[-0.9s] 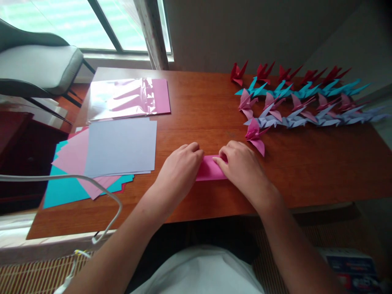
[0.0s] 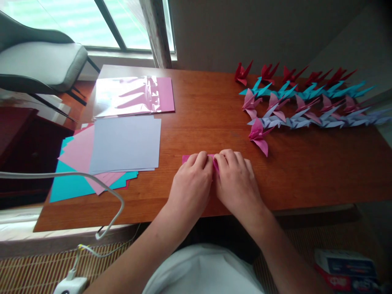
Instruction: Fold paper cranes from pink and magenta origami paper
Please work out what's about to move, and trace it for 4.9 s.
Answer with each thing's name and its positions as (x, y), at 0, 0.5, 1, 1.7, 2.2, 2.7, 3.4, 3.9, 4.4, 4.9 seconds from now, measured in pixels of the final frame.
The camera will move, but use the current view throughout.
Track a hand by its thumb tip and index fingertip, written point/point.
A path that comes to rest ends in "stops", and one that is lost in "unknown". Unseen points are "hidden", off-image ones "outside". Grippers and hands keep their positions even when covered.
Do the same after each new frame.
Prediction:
left hand: (210, 174)/(212, 168) (214, 177)/(216, 164) (209, 177)/(211, 166) (192, 178)/(208, 162) (220, 208)/(216, 181) (227, 212)/(219, 182) (216, 210)/(204, 179) (230, 211)/(226, 182) (198, 208)/(192, 180) (198, 204)/(189, 174)
right hand: (217, 166)/(214, 163) (216, 172)/(213, 161) (255, 179)/(249, 169) (215, 168)/(213, 160) (216, 167)/(213, 158) (228, 167)/(223, 158) (227, 167)/(223, 158) (230, 166)/(225, 157) stops

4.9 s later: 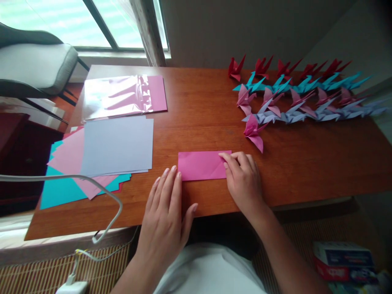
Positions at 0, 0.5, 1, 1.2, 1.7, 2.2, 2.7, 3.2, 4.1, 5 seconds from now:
magenta origami paper sheet: (205, 165) (206, 165) (205, 164) (206, 165) (204, 172) (205, 172) (203, 173) (200, 171) (181, 190) (183, 191)
left hand: (193, 204)/(183, 175) (216, 207)/(210, 177) (215, 206)/(209, 177) (214, 206)/(208, 178) (211, 206)/(209, 181) (212, 205)/(211, 180) (206, 205)/(210, 193) (206, 206)/(211, 191) (184, 208)/(193, 195) (165, 201)/(179, 193)
right hand: (227, 164)/(219, 155) (228, 171)/(228, 158) (233, 164)/(233, 151) (227, 160)/(231, 148) (231, 164)/(228, 161) (229, 166)/(226, 162) (229, 166)/(227, 165) (227, 171)/(222, 162) (204, 219)/(192, 220) (221, 184)/(211, 165)

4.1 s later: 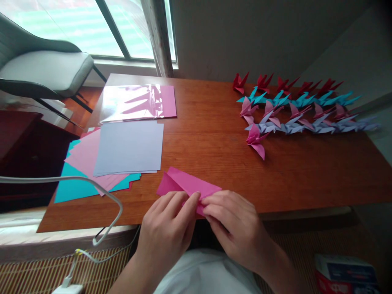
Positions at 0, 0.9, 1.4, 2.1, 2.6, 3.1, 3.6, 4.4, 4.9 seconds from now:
magenta origami paper sheet: (189, 190) (190, 192) (204, 191) (205, 185) (208, 171) (209, 178) (207, 183) (212, 189) (209, 188)
left hand: (191, 207)/(200, 195) (173, 200)/(187, 193) (188, 200)/(199, 194) (179, 195)/(196, 187) (189, 184)/(191, 180) (195, 189)/(176, 151) (195, 184)/(192, 178) (197, 182)/(191, 184) (194, 180)/(189, 180)
right hand: (210, 218)/(200, 217) (225, 187)/(218, 168) (223, 196)/(205, 184) (233, 191)/(220, 186) (235, 184)/(233, 186) (238, 190)/(236, 182) (231, 187)/(232, 166) (234, 182)/(234, 176) (236, 180)/(237, 180)

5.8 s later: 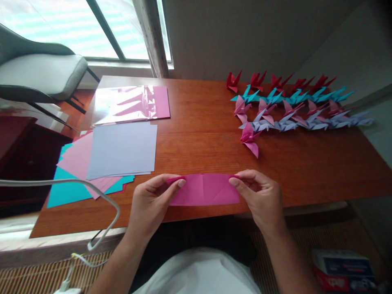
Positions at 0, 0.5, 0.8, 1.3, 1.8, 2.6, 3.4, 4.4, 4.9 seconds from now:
magenta origami paper sheet: (203, 189) (204, 189) (204, 189) (205, 190) (206, 192) (206, 192) (207, 196) (210, 200) (210, 199)
left hand: (186, 181)/(183, 181) (187, 181)/(185, 181) (187, 181)/(185, 182) (188, 183)/(185, 184) (189, 183)/(186, 185) (189, 183)/(185, 186) (186, 184)/(184, 186) (189, 189)/(186, 192) (188, 187)/(185, 191)
right hand: (229, 180)/(232, 180) (230, 181)/(233, 181) (230, 179)/(233, 178) (231, 179)/(234, 180) (231, 179)/(235, 181) (232, 180)/(235, 181) (234, 182)/(237, 183) (233, 187)/(238, 187) (232, 185)/(237, 186)

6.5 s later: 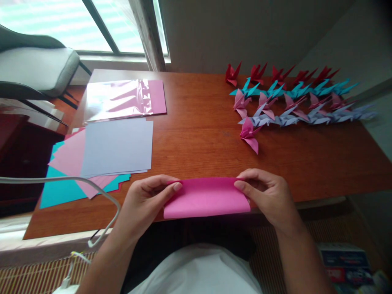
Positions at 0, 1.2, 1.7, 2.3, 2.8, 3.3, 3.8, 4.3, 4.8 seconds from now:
magenta origami paper sheet: (207, 197) (207, 193) (202, 180) (203, 171) stops
left hand: (185, 185)/(182, 188) (186, 182)/(181, 184) (180, 174)/(179, 177) (181, 162)/(180, 165) (181, 162)/(181, 160) (187, 163)/(197, 163) (192, 164)/(195, 170) (199, 168)/(200, 168) (201, 174)/(200, 167)
right hand: (233, 183)/(236, 184) (231, 180)/(234, 180) (225, 168)/(225, 168) (222, 160)/(221, 162) (221, 159)/(222, 161) (218, 158)/(210, 165) (208, 159)/(206, 164) (205, 167)/(206, 167) (207, 171)/(206, 167)

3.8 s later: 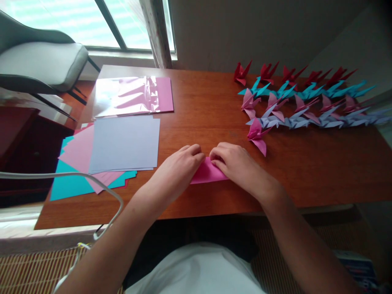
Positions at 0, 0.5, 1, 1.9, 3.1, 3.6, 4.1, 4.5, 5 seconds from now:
left hand: (197, 163)/(201, 169) (204, 168)/(205, 168) (206, 174)/(206, 167) (205, 174)/(204, 165) (190, 186)/(194, 160) (219, 223)/(216, 187) (228, 228)/(215, 183) (212, 221)/(200, 182) (198, 219)/(188, 183)
right hand: (214, 159)/(211, 163) (210, 166)/(212, 167) (212, 171)/(212, 167) (230, 179)/(225, 165) (232, 177)/(226, 166) (234, 177)/(229, 169) (228, 195)/(213, 178) (228, 196)/(212, 175) (202, 211)/(201, 182)

